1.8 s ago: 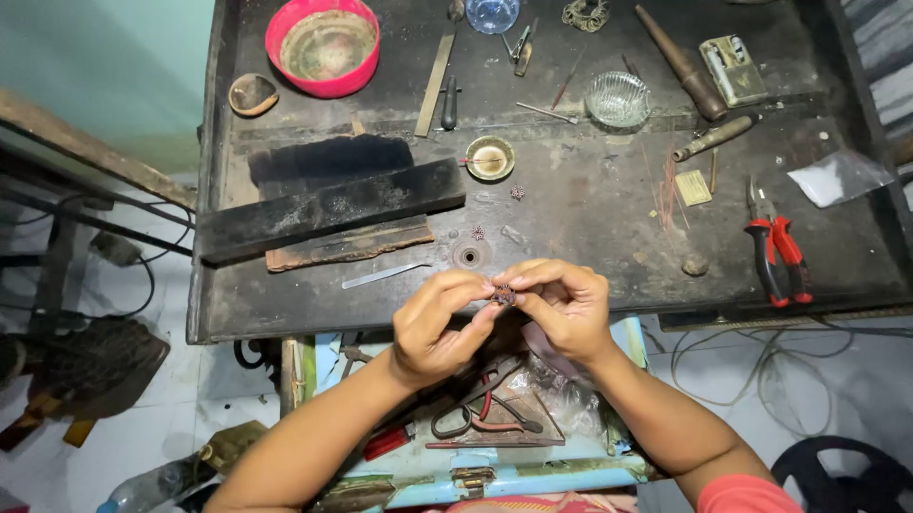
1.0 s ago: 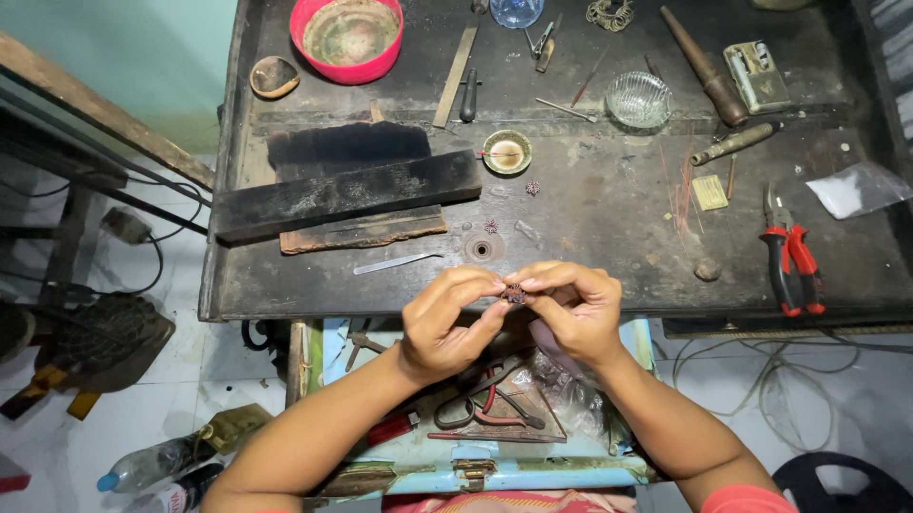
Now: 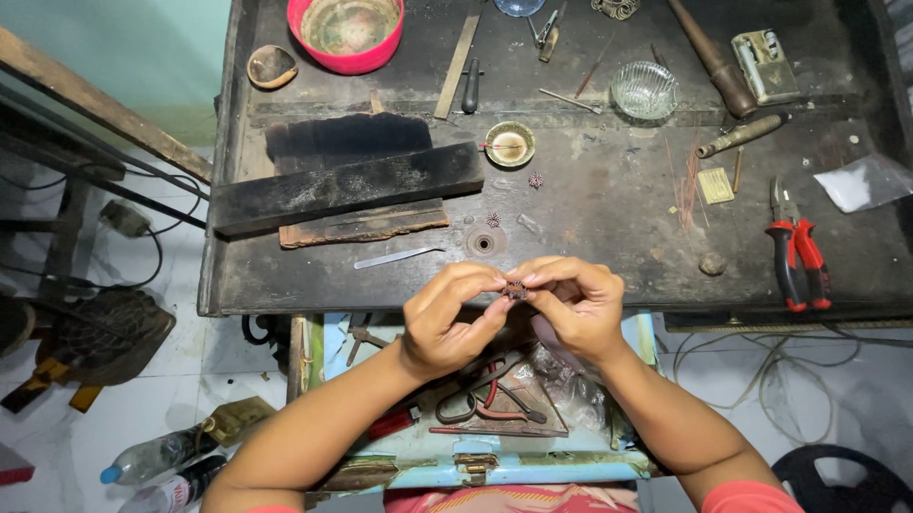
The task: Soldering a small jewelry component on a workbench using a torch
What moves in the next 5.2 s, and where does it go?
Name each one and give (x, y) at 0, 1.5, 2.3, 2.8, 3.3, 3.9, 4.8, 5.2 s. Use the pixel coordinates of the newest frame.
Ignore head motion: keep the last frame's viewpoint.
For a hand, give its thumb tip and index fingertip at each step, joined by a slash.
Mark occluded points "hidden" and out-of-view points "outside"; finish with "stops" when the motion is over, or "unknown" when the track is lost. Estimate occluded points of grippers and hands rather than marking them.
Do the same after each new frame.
left hand: (507, 294)/(500, 285) (508, 295)/(497, 278) (501, 291)/(505, 284) (497, 282)/(510, 280) (492, 278)/(506, 275) (495, 274)/(509, 271) (506, 283)/(503, 263) (504, 284)/(504, 269)
right hand: (518, 290)/(524, 285) (525, 285)/(537, 263) (523, 295)/(523, 283) (510, 308)/(522, 269) (509, 302)/(538, 270) (518, 287)/(518, 263) (519, 282)/(529, 255) (515, 285)/(523, 265)

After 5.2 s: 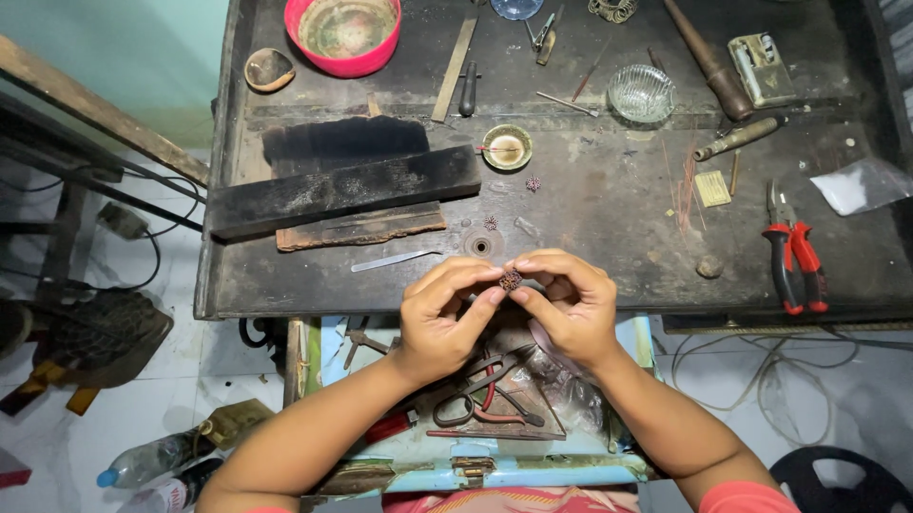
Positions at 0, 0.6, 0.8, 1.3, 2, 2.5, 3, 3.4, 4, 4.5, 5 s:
small copper jewelry piece: (509, 279) (514, 283) (513, 280) (513, 282) (511, 281) (511, 279) (509, 280) (506, 285) (506, 284) (515, 279) (588, 293)
left hand: (501, 288)/(500, 273) (503, 288)/(503, 279) (499, 287)/(501, 276) (501, 288)/(500, 277) (501, 290)/(499, 281) (499, 286)/(497, 278) (501, 286)/(494, 279) (501, 291)/(494, 285) (498, 290)/(497, 289) (509, 352)/(480, 313) (448, 495)/(444, 484)
right hand: (512, 288)/(519, 268) (514, 293)/(524, 279) (515, 290)/(526, 278) (516, 291)/(527, 281) (514, 290)/(524, 279) (513, 287)/(523, 274) (517, 280)/(507, 269) (514, 280)/(495, 275) (518, 295)/(504, 272) (524, 281)/(515, 266) (603, 296)/(589, 275)

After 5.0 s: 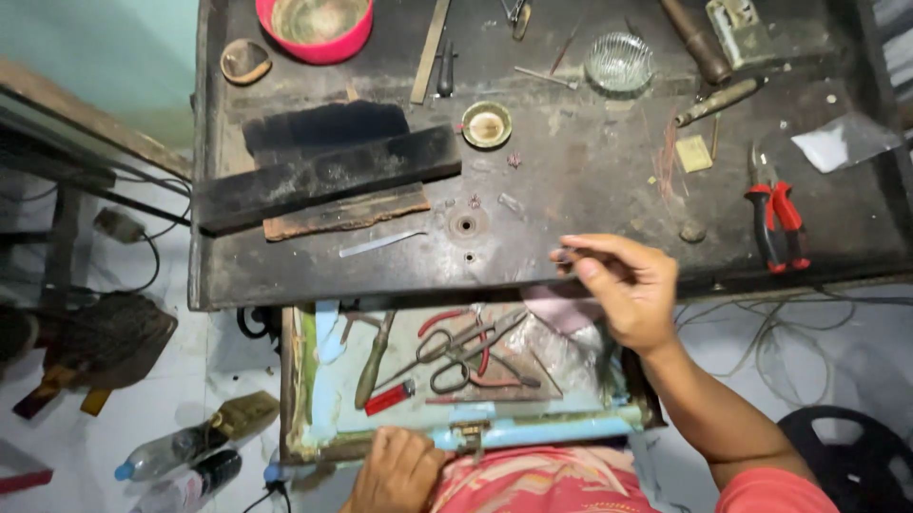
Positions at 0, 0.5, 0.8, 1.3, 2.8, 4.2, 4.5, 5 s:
small copper jewelry piece: (565, 261) (632, 290) (646, 293) (660, 294) (577, 297) (523, 259) (534, 246) (540, 250)
light blue tool drawer: (464, 376) (453, 318) (455, 307) (451, 306) (453, 354) (459, 369) stops
left hand: (444, 463)/(441, 454) (436, 333)/(424, 354) (435, 320)/(427, 331) (523, 355)/(519, 363) (458, 391)/(462, 385) (445, 233)/(452, 191) (494, 171)/(485, 101) (489, 132)/(486, 105)
right hand: (579, 262)/(566, 243) (647, 299)/(634, 276) (661, 302)/(649, 280) (676, 306)/(666, 283) (592, 305)/(590, 276) (514, 286)/(525, 248) (525, 273)/(535, 236) (536, 274)/(543, 238)

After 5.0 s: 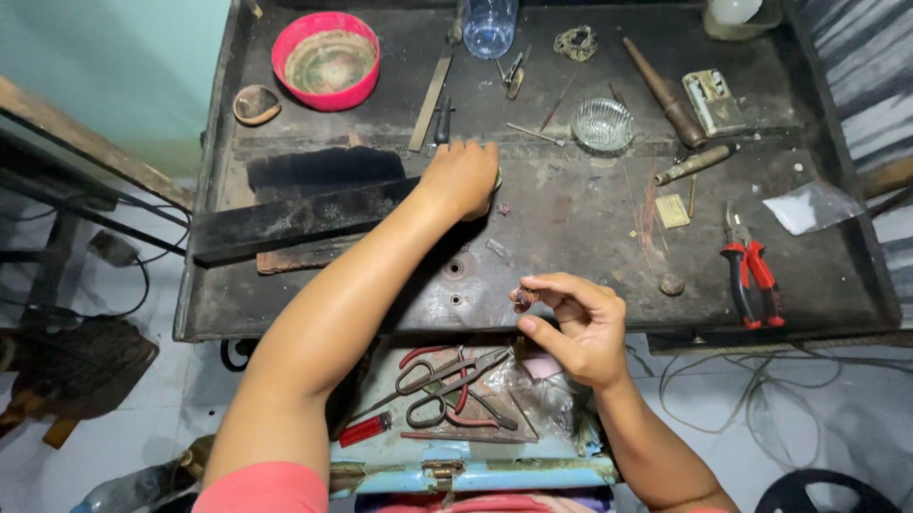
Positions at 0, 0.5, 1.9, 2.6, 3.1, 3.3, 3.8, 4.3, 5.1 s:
small copper jewelry piece: (524, 298) (537, 290) (496, 284) (496, 277) (492, 276) (492, 276) (488, 276) stops
small brass-colored bowl: (494, 177) (510, 233) (447, 295) stops
left hand: (483, 183)/(481, 159) (500, 261)/(512, 196) (417, 305)/(416, 294) (412, 301)/(416, 298) (405, 304)/(404, 304) (408, 304)/(413, 296) (417, 297)/(420, 295) (423, 297)/(424, 296) (425, 297)/(426, 299)
right hand: (519, 322)/(527, 286) (532, 315)/(539, 280) (495, 292)/(490, 274) (492, 285)/(489, 269) stops

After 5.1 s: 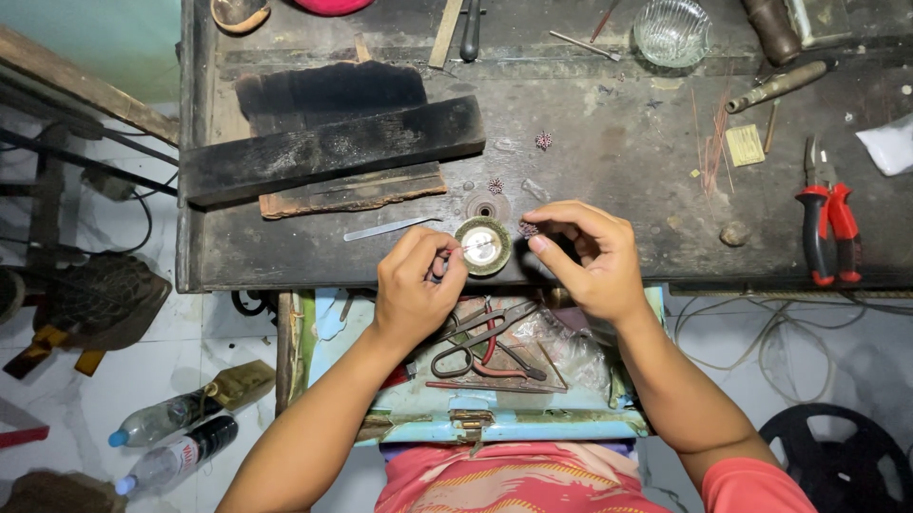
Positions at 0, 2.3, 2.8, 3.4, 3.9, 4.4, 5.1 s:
small copper jewelry piece: (528, 229) (519, 256) stops
thin red applicator stick: (464, 249) (473, 263) stops
left hand: (455, 249)/(457, 252) (452, 267)/(454, 266) stops
right hand: (529, 237)/(528, 220) (521, 260)/(516, 250) stops

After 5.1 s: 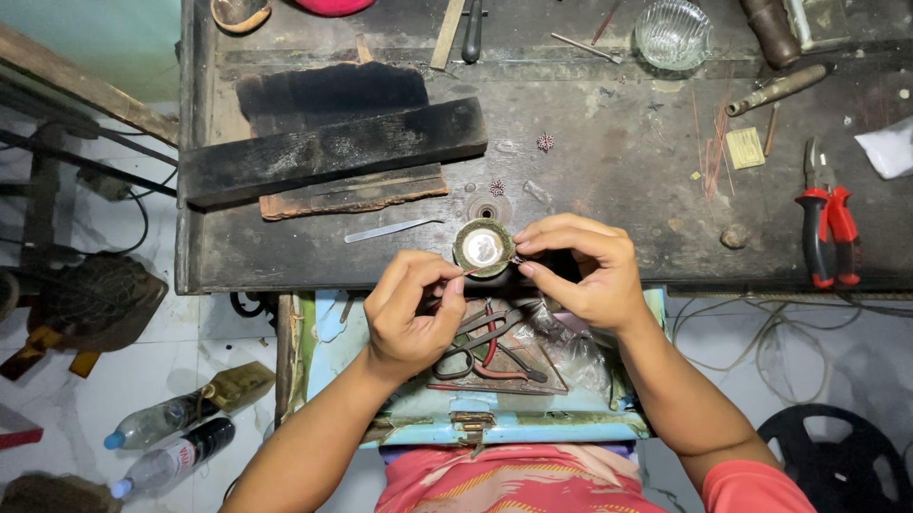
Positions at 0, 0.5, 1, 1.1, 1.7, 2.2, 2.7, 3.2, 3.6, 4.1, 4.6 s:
small copper jewelry piece: (518, 259) (518, 261) (521, 260) (521, 262) (521, 263) (523, 263) (520, 260) (524, 250) (537, 232) (540, 227) (540, 223)
thin red applicator stick: (476, 271) (478, 271) (477, 273) (477, 274) (478, 273) (476, 273) (467, 270) (461, 253) (467, 250) stops
left hand: (456, 273)/(458, 273) (457, 275)/(462, 276) (455, 274)/(457, 276) (455, 275)/(458, 277) (456, 275)/(459, 275) (455, 275)/(458, 275) (448, 271)/(451, 273) (444, 255)/(446, 257) (452, 253)/(452, 253) stops
right hand: (518, 262)/(523, 253) (518, 262)/(523, 253) (521, 266)/(523, 254) (522, 267)/(523, 254) (523, 268)/(521, 255) (523, 268)/(521, 255) (519, 267)/(520, 249) (525, 256)/(522, 243) (537, 240)/(537, 218) stops

